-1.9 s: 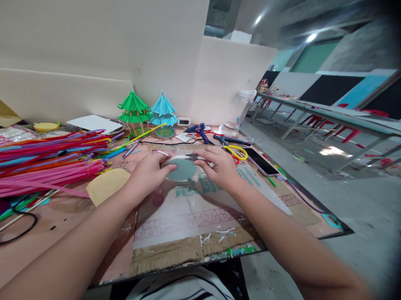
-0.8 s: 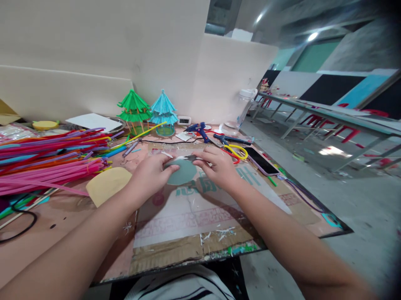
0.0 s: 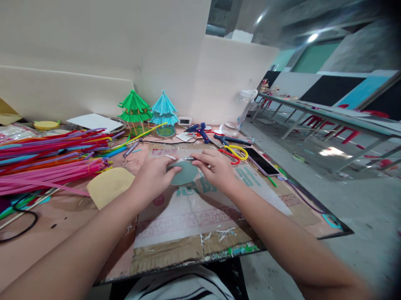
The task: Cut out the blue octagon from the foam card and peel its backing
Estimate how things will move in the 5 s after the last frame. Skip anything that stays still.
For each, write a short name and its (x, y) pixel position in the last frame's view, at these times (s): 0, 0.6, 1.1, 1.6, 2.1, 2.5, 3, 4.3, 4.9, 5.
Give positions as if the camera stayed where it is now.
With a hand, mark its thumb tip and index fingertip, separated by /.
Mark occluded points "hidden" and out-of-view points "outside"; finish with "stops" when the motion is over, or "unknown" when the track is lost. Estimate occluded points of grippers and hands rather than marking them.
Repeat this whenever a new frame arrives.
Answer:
light blue foam octagon: (183, 172) (181, 162) (182, 162) (182, 164) (182, 164) (183, 165) (181, 161) (182, 165) (175, 161) (164, 156)
small metal cutting blade: (190, 159) (193, 156) (192, 156) (192, 155) (189, 159) (189, 159) (191, 156) (199, 157) (209, 153) (216, 147)
left hand: (180, 166)/(181, 165) (172, 162)/(174, 159) (171, 162)/(174, 159) (172, 162)/(175, 160) (174, 163)/(178, 161) (174, 164)/(178, 161) (171, 161)/(175, 158) (174, 165)/(181, 162) (165, 164)/(175, 159) (159, 159)/(166, 148)
right hand: (193, 161)/(190, 156) (195, 160)/(192, 155) (195, 160)/(191, 155) (196, 159)/(192, 155) (191, 163)/(188, 158) (193, 161)/(189, 159) (194, 161)/(191, 155) (191, 161)/(191, 162) (199, 153)/(199, 157) (207, 149)/(208, 154)

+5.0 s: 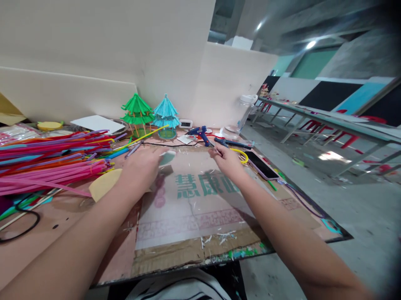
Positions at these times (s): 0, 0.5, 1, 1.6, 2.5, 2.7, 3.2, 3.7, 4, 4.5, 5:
light blue foam octagon: (166, 158) (155, 156) (155, 155) (156, 153) (168, 155) (178, 160) (189, 161) (189, 163) (187, 171) (185, 162) (176, 159)
yellow paper sheet: (107, 184) (115, 186) (114, 189) (115, 188) (114, 196) stops
left hand: (161, 161)/(168, 150) (150, 151)/(151, 139) (151, 150)/(152, 139) (150, 147)/(151, 137) (163, 151)/(164, 145) (176, 154)/(173, 152) (167, 164)/(168, 154) (168, 151)/(163, 158) (179, 156)/(178, 158) (179, 159)/(176, 162) (174, 155)/(171, 156)
right hand: (209, 152)/(209, 156) (186, 156)/(186, 147) (191, 178)/(186, 173) (163, 196)/(156, 185) (225, 168)/(215, 170) (208, 153)/(202, 142) (202, 157)/(201, 160) (204, 155)/(202, 164) (199, 160)/(195, 162) (200, 158)/(197, 162) (220, 160)/(220, 155)

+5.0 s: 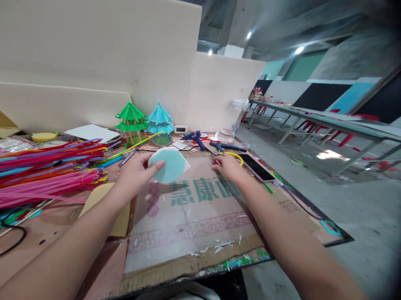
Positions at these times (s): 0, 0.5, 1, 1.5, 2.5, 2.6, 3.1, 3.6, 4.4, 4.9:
light blue foam octagon: (169, 165) (167, 164) (169, 165) (172, 168) (174, 172) stops
small metal cutting blade: hidden hidden (197, 151) (195, 157) (187, 166) stops
left hand: (165, 162)/(164, 162) (164, 162)/(162, 160) (164, 166)/(166, 163) (167, 170)/(168, 169) (168, 172)/(174, 168) stops
right hand: (215, 164)/(215, 159) (221, 160)/(220, 159) (205, 154)/(197, 152) (199, 161)/(191, 153) (191, 168)/(186, 164) (193, 166)/(187, 162) (192, 166)/(187, 161) stops

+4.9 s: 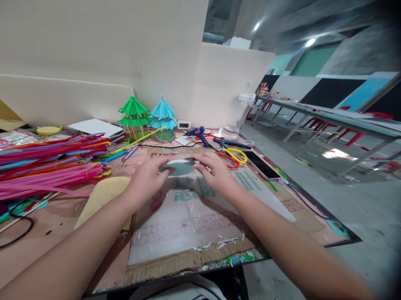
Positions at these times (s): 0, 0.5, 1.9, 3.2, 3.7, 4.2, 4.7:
small metal cutting blade: (190, 159) (188, 162) (185, 165) (187, 164) (186, 164) (185, 165) (198, 157)
right hand: (194, 164)/(189, 158) (191, 166)/(186, 160) (189, 168)/(184, 163) (190, 167)/(185, 162) (190, 167)/(184, 163) (189, 168)/(183, 164) (193, 161)/(192, 156)

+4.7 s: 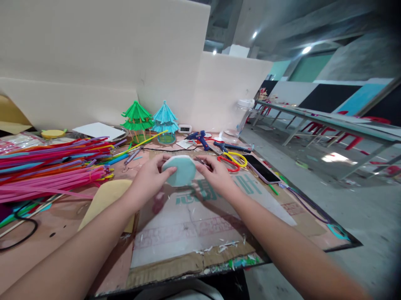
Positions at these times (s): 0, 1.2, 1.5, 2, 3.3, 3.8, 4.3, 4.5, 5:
small metal cutting blade: (199, 161) (192, 164) (190, 164) (192, 161) stops

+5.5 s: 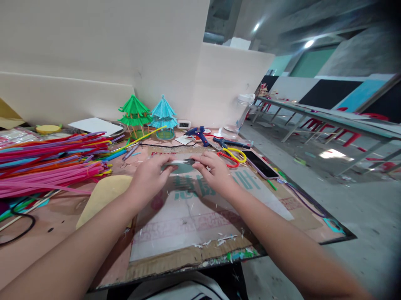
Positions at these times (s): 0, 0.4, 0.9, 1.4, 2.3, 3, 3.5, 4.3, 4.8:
small metal cutting blade: (189, 160) (193, 157) (192, 157) (189, 161) (190, 159) (191, 158) (189, 160) (198, 152) (192, 157)
right hand: (192, 164)/(188, 159) (196, 159)/(191, 156) (195, 161)/(191, 158) (192, 163)/(188, 161) (193, 164)/(190, 158) (195, 162)/(190, 157) (192, 164)/(188, 159) (201, 155)/(195, 152) (197, 160)/(192, 157)

